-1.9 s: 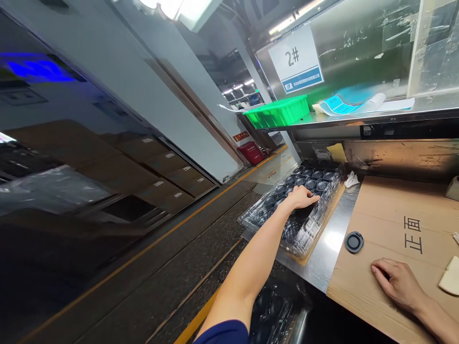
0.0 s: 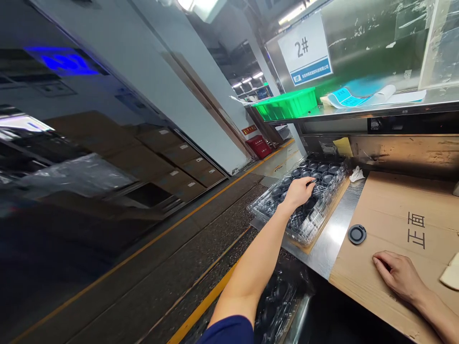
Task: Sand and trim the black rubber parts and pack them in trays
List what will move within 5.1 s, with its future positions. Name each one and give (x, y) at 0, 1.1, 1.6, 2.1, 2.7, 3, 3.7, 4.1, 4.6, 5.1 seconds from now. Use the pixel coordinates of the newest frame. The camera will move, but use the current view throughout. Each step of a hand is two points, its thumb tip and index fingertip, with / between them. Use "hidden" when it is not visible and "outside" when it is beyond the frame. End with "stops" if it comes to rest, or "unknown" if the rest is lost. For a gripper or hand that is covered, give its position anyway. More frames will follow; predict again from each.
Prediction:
black round rubber part: hidden outside outside outside (422, 229) (411, 220) (419, 229) stops
cream half-round sanding pad: (451, 273) (451, 273) (451, 273) (451, 273) (451, 273) (432, 248) (421, 232) (435, 226) (447, 226) (435, 221)
left hand: (315, 184)/(317, 181) (397, 240)/(398, 229) outside outside (415, 216)/(431, 222) (406, 210)/(417, 210) (416, 219)/(429, 222) stops
right hand: (377, 260)/(373, 264) (440, 245)/(436, 249) outside unknown

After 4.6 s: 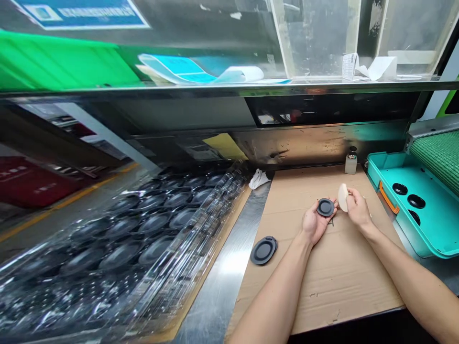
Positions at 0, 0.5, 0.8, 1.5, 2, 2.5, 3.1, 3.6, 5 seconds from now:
black round rubber part: (326, 207) (328, 208) (325, 206) (331, 210) (319, 207) (317, 203) (322, 207) (331, 217) (335, 220)
cream half-round sanding pad: (344, 198) (335, 197) (331, 209) (337, 205) (339, 209) (340, 209) (343, 215) stops
white cloth-wrapped trimming tool: (362, 205) (362, 205) (362, 205) (362, 205) (362, 205) (362, 205) (351, 198) (333, 207) (336, 207)
left hand: (320, 199)/(330, 199) (322, 200)/(331, 198) (321, 200)/(329, 198) (325, 201)/(334, 201) (312, 202)/(323, 195) (305, 199)/(327, 195) (312, 197)/(332, 202) (325, 199)/(338, 220) (332, 201)/(341, 222)
right hand: (346, 198)/(342, 191) (330, 204)/(331, 199) (330, 207)/(333, 198) (333, 209)/(332, 205) (338, 206)/(339, 204) (339, 206)/(344, 208) (350, 199)/(350, 201) (334, 208)/(332, 211) (336, 210)/(337, 216)

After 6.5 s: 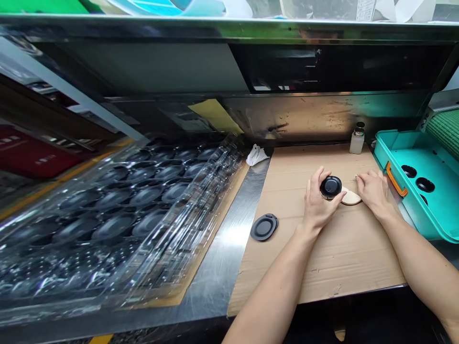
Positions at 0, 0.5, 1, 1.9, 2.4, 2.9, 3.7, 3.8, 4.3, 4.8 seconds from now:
black round rubber part: (331, 186) (329, 187) (325, 194) (279, 228) hidden hidden (276, 228) stops
black round rubber part: hidden hidden hidden outside outside (390, 158) (326, 184) (331, 185) (334, 186) (331, 191)
white cloth-wrapped trimming tool: (385, 188) hidden hidden hidden hidden hidden (357, 181) (351, 183) (348, 174) (339, 182)
left hand: (344, 192)/(323, 166) (343, 192)/(321, 167) (324, 186)/(327, 192) (286, 231)/(278, 216) outside (411, 155)/(397, 147) (319, 176)/(331, 171) (323, 174)/(335, 172) (327, 176)/(342, 174) (323, 180)/(343, 187)

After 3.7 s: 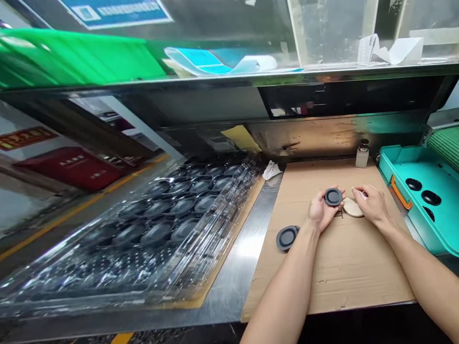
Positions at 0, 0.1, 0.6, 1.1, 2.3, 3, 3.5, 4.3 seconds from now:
black round rubber part: (333, 197) (337, 198) (340, 199) (337, 204) (345, 215) (329, 201) (338, 196) (342, 199)
cream half-round sanding pad: (352, 207) (352, 207) (352, 207) (352, 207) hidden (347, 204) (334, 201) (350, 193)
white cloth-wrapped trimming tool: (361, 194) (355, 196) (352, 188) (345, 195) (346, 202) (367, 204) (381, 206) (381, 206)
left hand: (326, 189)/(337, 185) (329, 188)/(341, 186) (333, 189)/(347, 188) (330, 193)/(349, 200) (343, 192)/(352, 216) (323, 194)/(341, 197) (330, 191)/(340, 187) (336, 191)/(343, 187)
right hand: (355, 191)/(353, 193) (351, 192)/(349, 193) (353, 187)/(351, 188) (346, 193)/(345, 195) (349, 205)/(347, 210) (348, 207)/(345, 199) (335, 205)/(331, 198) (343, 197)/(351, 186)

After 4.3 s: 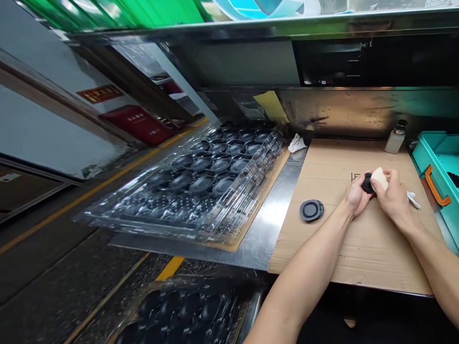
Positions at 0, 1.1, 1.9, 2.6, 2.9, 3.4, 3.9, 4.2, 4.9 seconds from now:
black round rubber part: (311, 210) (311, 210) (311, 210) (311, 210) (311, 210) (312, 209) (325, 191) (359, 182) (363, 182)
black round rubber part: (369, 183) (359, 185) (365, 187) (351, 186) (326, 186) stops
cream half-round sanding pad: (379, 179) (368, 183) (381, 178) (378, 184) (378, 185) (377, 185) (380, 183) (390, 176) (378, 178)
left hand: (363, 174)/(372, 171) (361, 177)/(373, 176) (359, 178)/(370, 178) (362, 184)/(360, 179) (330, 182)/(328, 176) (319, 216)/(321, 193) (342, 199)/(329, 190) (361, 173)/(360, 177) (355, 178)/(365, 177)
right hand: (371, 182)/(380, 172) (369, 183)/(371, 179) (375, 184)/(375, 180) (375, 184)/(377, 179) (375, 185)/(377, 180) (375, 186)/(376, 183) (378, 183)/(377, 177) (389, 173)/(389, 170) (380, 171)/(379, 171)

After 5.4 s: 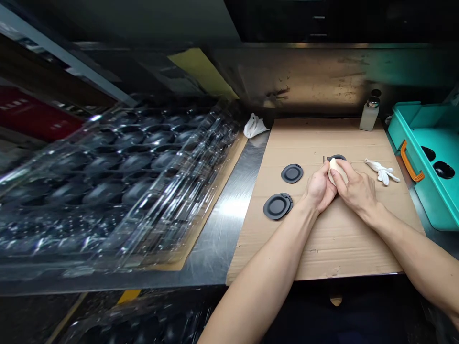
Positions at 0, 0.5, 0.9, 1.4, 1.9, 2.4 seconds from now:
black round rubber part: (337, 161) (335, 167) (328, 167) (336, 170) (341, 170) (284, 177)
cream half-round sanding pad: (336, 171) (350, 161) (347, 164) (345, 182) (359, 160) (352, 167)
left hand: (331, 158)/(343, 158) (330, 158)/(337, 161) (321, 159)/(326, 152) (332, 160)/(339, 156) (339, 156)/(345, 159) (298, 174)/(282, 167)
right hand: (338, 166)/(342, 157) (347, 164)/(347, 155) (347, 160)/(349, 155) (340, 175)/(342, 177) (359, 156)/(360, 154) (352, 165)/(353, 162)

